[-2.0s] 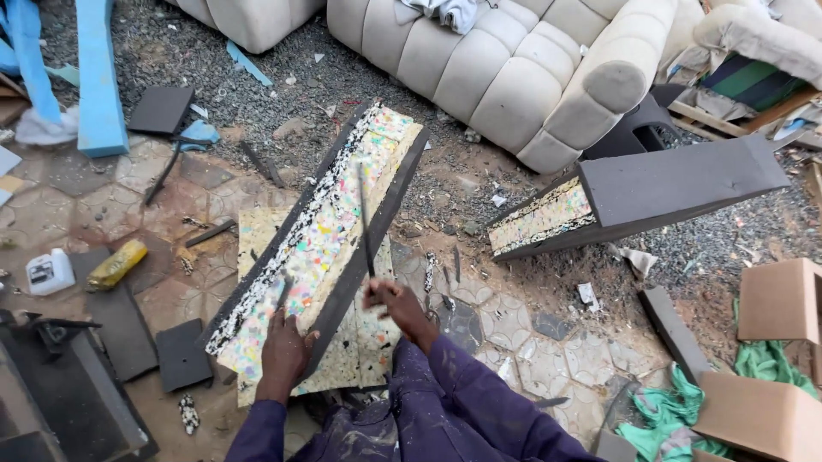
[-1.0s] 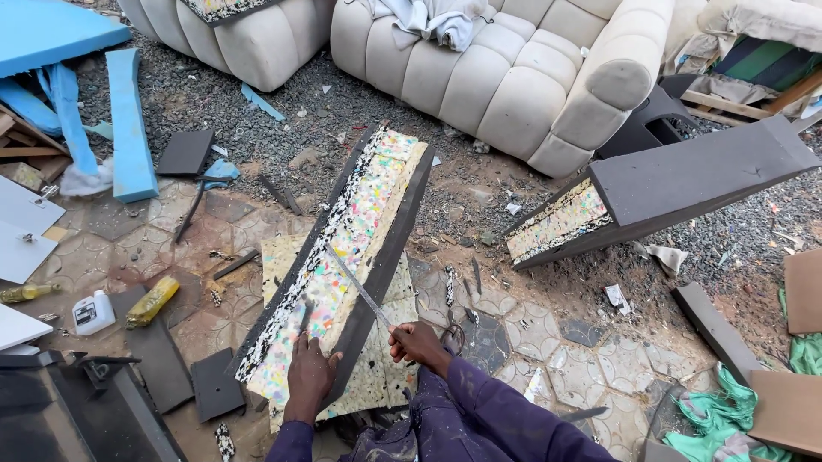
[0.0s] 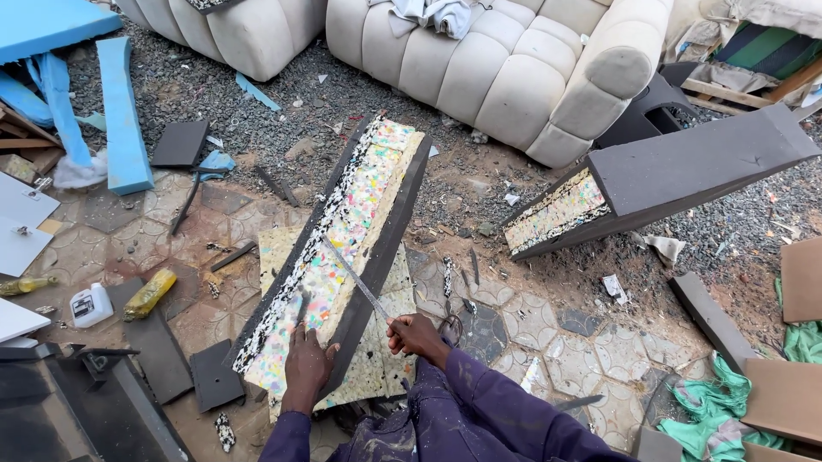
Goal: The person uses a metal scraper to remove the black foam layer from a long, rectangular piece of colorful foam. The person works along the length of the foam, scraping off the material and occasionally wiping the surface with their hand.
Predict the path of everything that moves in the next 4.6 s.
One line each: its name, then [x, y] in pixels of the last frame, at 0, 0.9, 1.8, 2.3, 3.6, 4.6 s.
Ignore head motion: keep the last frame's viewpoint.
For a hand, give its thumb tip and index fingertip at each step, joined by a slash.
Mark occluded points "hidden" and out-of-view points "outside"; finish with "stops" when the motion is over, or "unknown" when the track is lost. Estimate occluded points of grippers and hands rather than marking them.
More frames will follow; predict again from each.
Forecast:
long colorful foam block with black sides: [337, 254] [338, 254] [343, 251] [340, 256] [350, 247] [318, 256]
long metal scraper blade: [360, 284] [358, 284] [354, 293] [350, 310] [365, 334] [318, 348]
left hand: [337, 344]/[312, 329] [339, 343]/[314, 332] [327, 341]/[310, 333] [319, 358]/[299, 347] [319, 377]/[298, 356] [292, 389]/[286, 364]
right hand: [386, 321]/[389, 337] [385, 324]/[387, 339] [387, 332]/[387, 339] [379, 354]/[378, 361] [390, 386]/[390, 385] [313, 406]/[318, 406]

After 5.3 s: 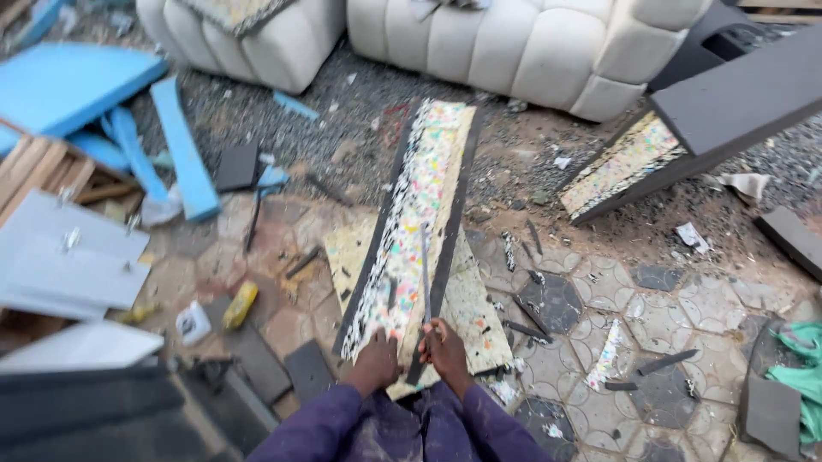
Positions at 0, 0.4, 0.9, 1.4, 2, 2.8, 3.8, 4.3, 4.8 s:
long colorful foam block with black sides: [415, 237] [412, 228] [383, 214] stops
long metal scraper blade: [425, 276] [408, 258] [390, 237] [395, 202] [394, 210] [425, 74] [409, 82] [393, 122] [373, 233]
left hand: [403, 370]/[392, 339] [409, 371]/[392, 340] [337, 293]/[341, 284] [316, 285]/[319, 280] [332, 283]/[331, 278] [320, 267]/[324, 261] [319, 274]/[322, 268] [325, 277]/[327, 272] [354, 273]/[357, 268]
right hand: [424, 325]/[424, 318] [409, 307]/[410, 304] [383, 282]/[386, 285] [381, 253]/[383, 254] [399, 256]/[401, 265] [425, 99]/[416, 114] [410, 102]/[400, 110] [388, 159]/[383, 171] [365, 279]/[367, 280]

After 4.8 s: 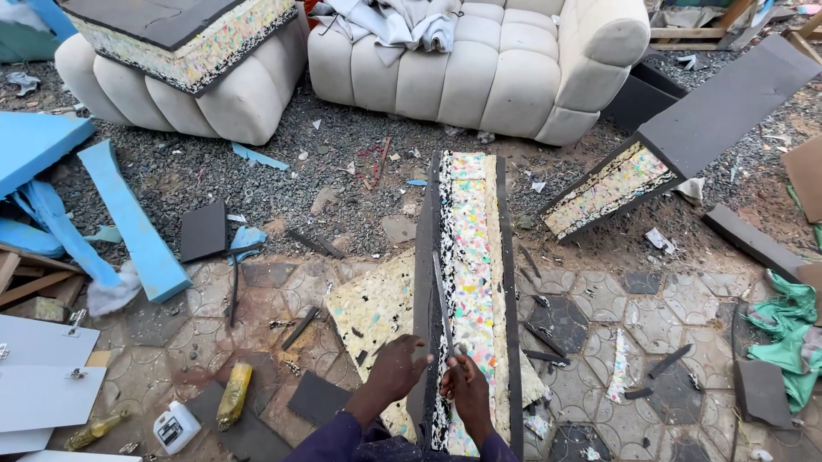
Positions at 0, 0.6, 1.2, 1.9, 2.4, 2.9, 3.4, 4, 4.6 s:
long metal scraper blade: [443, 305] [463, 302] [508, 272] [526, 332] [543, 346] [503, 355] [492, 342] [497, 346] [482, 352]
left hand: [432, 354]/[424, 344] [437, 397]/[439, 363] [443, 400]/[435, 368] [441, 388]/[428, 359] [425, 389]/[411, 374] [410, 377]/[400, 367] [405, 378]/[395, 367] [437, 381]/[423, 373] [465, 407]/[456, 387]
right hand: [451, 360]/[445, 358] [461, 354]/[460, 349] [506, 303]/[509, 303] [529, 378]/[529, 373] [549, 389]/[550, 376] [511, 404]/[505, 408] [500, 401]/[493, 402] [522, 400]/[513, 401] [497, 412]/[491, 408]

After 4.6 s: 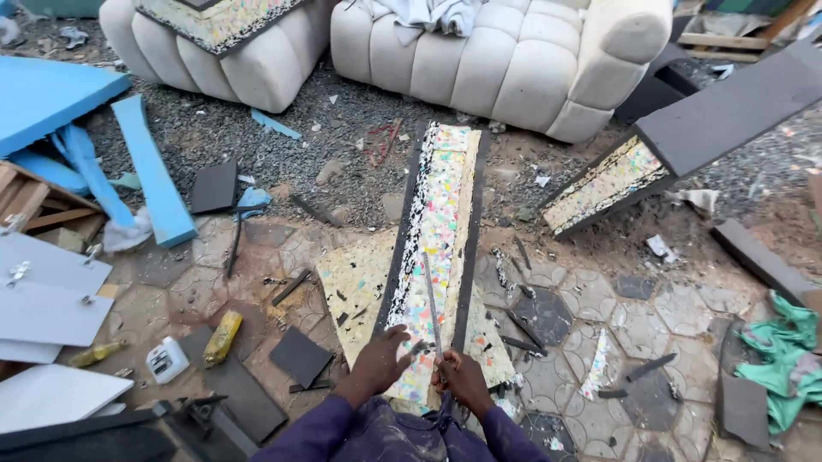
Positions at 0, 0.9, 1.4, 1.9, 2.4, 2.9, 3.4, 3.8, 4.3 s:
long metal scraper blade: [433, 305] [421, 306] [423, 284] [425, 284] [421, 276] [415, 251] [416, 229] [419, 268] [425, 282]
left hand: [412, 355]/[409, 338] [406, 384]/[412, 352] [405, 350]/[400, 322] [401, 355]/[399, 327] [394, 352]/[391, 332] [370, 338]/[368, 323] [363, 328]/[361, 313] [353, 335]/[348, 320] [391, 307]/[387, 289]
right hand: [436, 359]/[435, 357] [414, 357]/[424, 359] [428, 337]/[431, 333] [433, 337]/[431, 334] [430, 321]/[427, 328] [426, 298]/[424, 306] [429, 275]/[424, 283] [431, 316]/[430, 319] [437, 326]/[433, 337]

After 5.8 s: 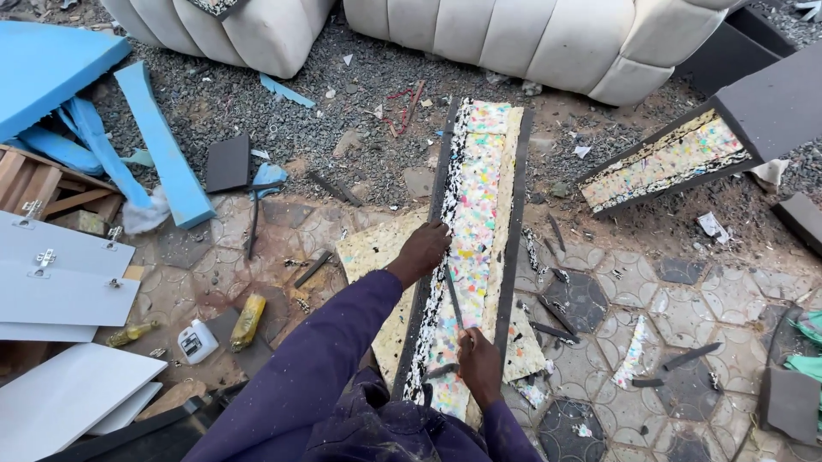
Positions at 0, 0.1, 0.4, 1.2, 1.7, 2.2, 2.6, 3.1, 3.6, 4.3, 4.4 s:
long metal scraper blade: [453, 295] [454, 289] [452, 273] [454, 298] [450, 295] [444, 297] [446, 273] [452, 334] [441, 242] [444, 321] [442, 368]
left hand: [443, 247]/[445, 246] [439, 245]/[443, 249] [443, 238]/[443, 239] [432, 247]/[438, 239] [433, 238]/[440, 240] [431, 234]/[439, 238] [429, 219]/[430, 224] [378, 285]/[380, 275] [370, 296]/[366, 288] [401, 311]/[401, 305] [395, 316]/[394, 310]
right hand: [464, 334]/[459, 339] [467, 324]/[461, 329] [455, 290]/[454, 302] [465, 330]/[460, 336] [460, 326]/[461, 346] [451, 333]/[451, 342] [459, 313]/[458, 327] [470, 395]/[474, 402] [461, 298]/[463, 300] [458, 395]/[463, 395] [462, 436]/[468, 441]

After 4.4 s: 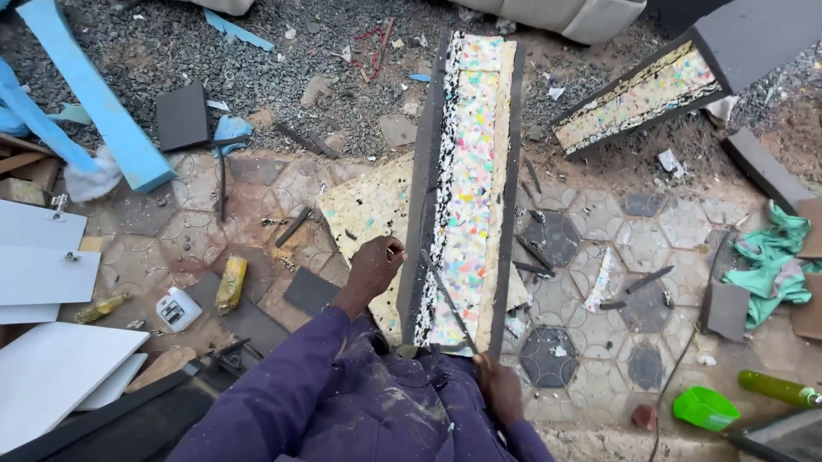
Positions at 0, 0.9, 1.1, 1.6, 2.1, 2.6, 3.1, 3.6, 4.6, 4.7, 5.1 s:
long colorful foam block with black sides: [465, 190] [460, 192] [462, 195] [472, 218] [472, 218] [472, 218] [453, 193] [459, 149] [466, 149] [468, 153] [464, 159]
long metal scraper blade: [450, 303] [448, 254] [432, 210] [457, 275] [461, 362] [461, 275] [459, 225] [467, 178] [451, 118] [453, 142] [456, 59]
left hand: [405, 257]/[402, 251] [415, 337]/[404, 315] [409, 334]/[393, 312] [395, 343]/[395, 325] [399, 339]/[399, 328] [399, 302]/[394, 291] [419, 240]/[412, 227] [459, 227]/[419, 207] [445, 207]/[417, 184] [442, 212]/[419, 182] [433, 222]/[408, 191]
right hand: [474, 361]/[479, 364] [470, 309]/[469, 311] [453, 259]/[453, 266] [472, 317]/[474, 321] [494, 402]/[493, 402] [465, 323]/[454, 335] [454, 273]/[454, 279] [464, 222]/[466, 220] [462, 167]/[466, 181] [469, 182]/[467, 192] [468, 98]/[465, 110]

